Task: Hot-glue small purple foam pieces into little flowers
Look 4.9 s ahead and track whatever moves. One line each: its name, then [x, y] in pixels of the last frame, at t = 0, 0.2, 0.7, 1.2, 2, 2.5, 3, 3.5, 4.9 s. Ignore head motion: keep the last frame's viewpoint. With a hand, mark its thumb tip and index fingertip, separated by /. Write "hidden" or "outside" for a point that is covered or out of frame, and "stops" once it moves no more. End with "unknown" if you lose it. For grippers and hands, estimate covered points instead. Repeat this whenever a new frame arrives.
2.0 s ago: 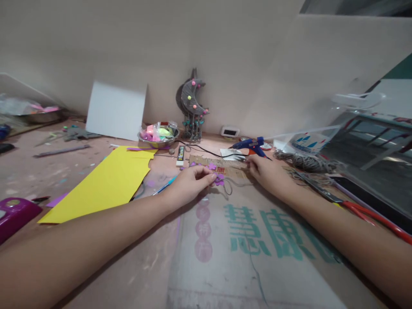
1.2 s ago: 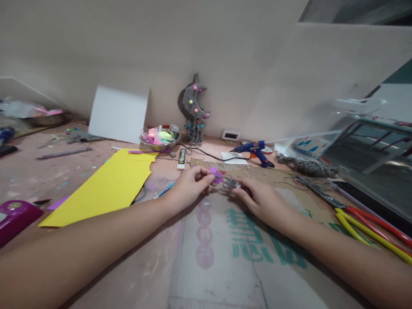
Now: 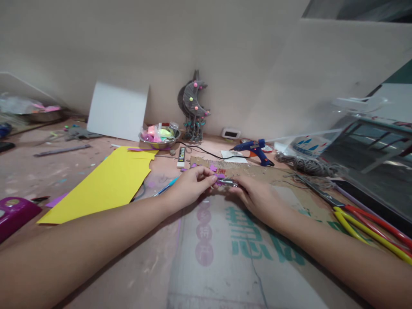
purple foam flower: [220, 179] [219, 179] [223, 182] [225, 186] [225, 185] [226, 188] [225, 186] stops
pink-handled thread snips: [231, 183] [231, 183] [250, 173] [239, 183] [239, 186] [244, 182] [239, 183] [241, 173] [246, 176]
left hand: [221, 176]/[215, 182] [221, 177]/[214, 182] [222, 179]/[216, 184] [223, 186]/[222, 190] [224, 186]/[222, 191] [224, 187]/[219, 192] [223, 187]/[221, 192] [221, 178]/[215, 185] [223, 180]/[218, 187]
right hand: [232, 188]/[229, 186] [232, 188]/[230, 186] [240, 176]/[237, 175] [229, 188]/[229, 193] [229, 189]/[229, 193] [231, 185]/[230, 185] [230, 185]/[228, 190] [243, 175]/[237, 165] [238, 192]/[234, 187]

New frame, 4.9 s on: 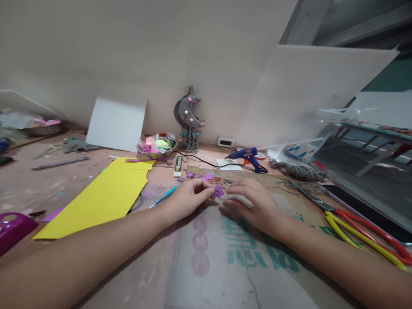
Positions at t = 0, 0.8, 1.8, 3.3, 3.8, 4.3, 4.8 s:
blue hot glue gun: [247, 154] [247, 154] [249, 151] [254, 194] [252, 197] [271, 154] [246, 156]
right hand: [231, 200]/[227, 195] [268, 162]/[266, 165] [243, 159]/[241, 163] [242, 200]/[241, 195] [242, 203]/[241, 195] [261, 158]/[256, 167] [241, 161]/[250, 166]

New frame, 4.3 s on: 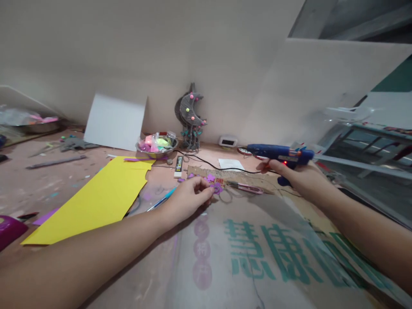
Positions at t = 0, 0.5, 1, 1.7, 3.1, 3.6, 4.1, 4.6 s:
purple foam flower: [217, 188] [218, 190] [219, 190] [220, 189] [220, 189] [221, 193] stops
blue hot glue gun: [279, 154] [250, 156] stops
left hand: [216, 188]/[209, 195] [216, 189]/[209, 195] [216, 189]/[211, 196] [217, 190]/[212, 196] [218, 191]/[211, 197] [215, 195]/[221, 194] [220, 196]/[218, 200] [216, 186]/[218, 199]
right hand: [267, 159]/[262, 169] [245, 162]/[254, 167] [261, 165]/[261, 162] [224, 190]/[220, 189] [233, 184]/[231, 184] [228, 191]/[227, 196] [224, 195]/[225, 201] [227, 191]/[227, 197]

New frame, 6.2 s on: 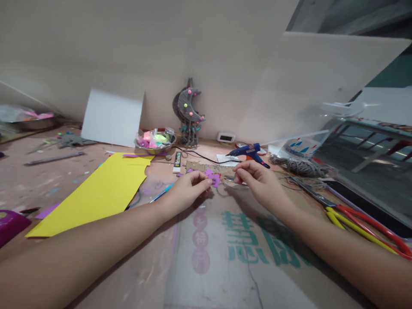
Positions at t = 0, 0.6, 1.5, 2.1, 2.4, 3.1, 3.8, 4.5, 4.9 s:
purple foam flower: [214, 180] [219, 185] [223, 185] [225, 181] [222, 185] [219, 185] [220, 187] [223, 185] [221, 188]
pink-handled thread snips: [232, 180] hidden hidden hidden hidden [236, 179] [246, 158] [241, 182] [240, 186]
left hand: [215, 180]/[208, 189] [218, 186]/[211, 192] [211, 183]/[214, 183] [214, 187]/[217, 193] [219, 191]/[217, 195] [216, 186]/[209, 194] [216, 188]/[211, 195] [214, 184]/[216, 183] [219, 191]/[214, 198]
right hand: [238, 170]/[235, 172] [228, 180]/[228, 188] [228, 181]/[229, 187] [232, 178]/[230, 183] [227, 184]/[226, 190] [239, 181]/[234, 180] [245, 163]/[239, 158] [228, 181]/[232, 190] [226, 184]/[228, 191]

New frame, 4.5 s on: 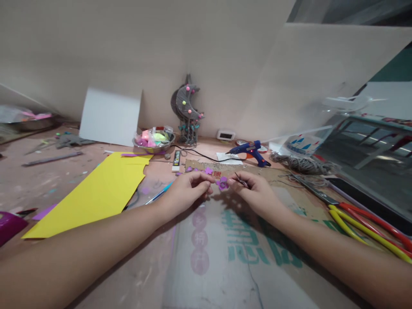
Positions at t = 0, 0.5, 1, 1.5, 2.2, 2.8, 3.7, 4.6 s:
purple foam flower: [223, 184] [220, 186] [219, 187] [217, 184] [217, 188] stops
pink-handled thread snips: [241, 180] [240, 184] [238, 181] [233, 182] [230, 185] stops
left hand: [213, 183]/[215, 181] [218, 190]/[214, 197] [217, 188]/[216, 195] [216, 185]/[210, 193] [216, 188]/[211, 195] [216, 191]/[214, 198] stops
right hand: [227, 180]/[231, 188] [225, 182]/[227, 190] [227, 180]/[225, 180] [232, 186]/[225, 178] [232, 188]/[226, 180] [233, 189]/[226, 182] [236, 190]/[226, 183] [239, 186]/[228, 179]

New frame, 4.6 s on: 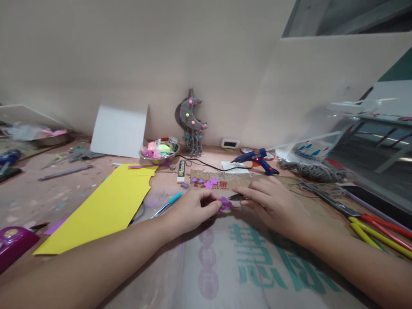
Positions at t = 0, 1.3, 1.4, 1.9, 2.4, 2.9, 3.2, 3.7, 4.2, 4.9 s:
right hand: [246, 198]/[234, 191] [244, 201]/[233, 193] [244, 203]/[232, 193] [244, 203]/[233, 199] [243, 202]/[233, 194] [243, 203]/[233, 195] [244, 202]/[233, 195] [245, 200]/[234, 196] [233, 200]/[233, 204] [228, 200]/[232, 209]

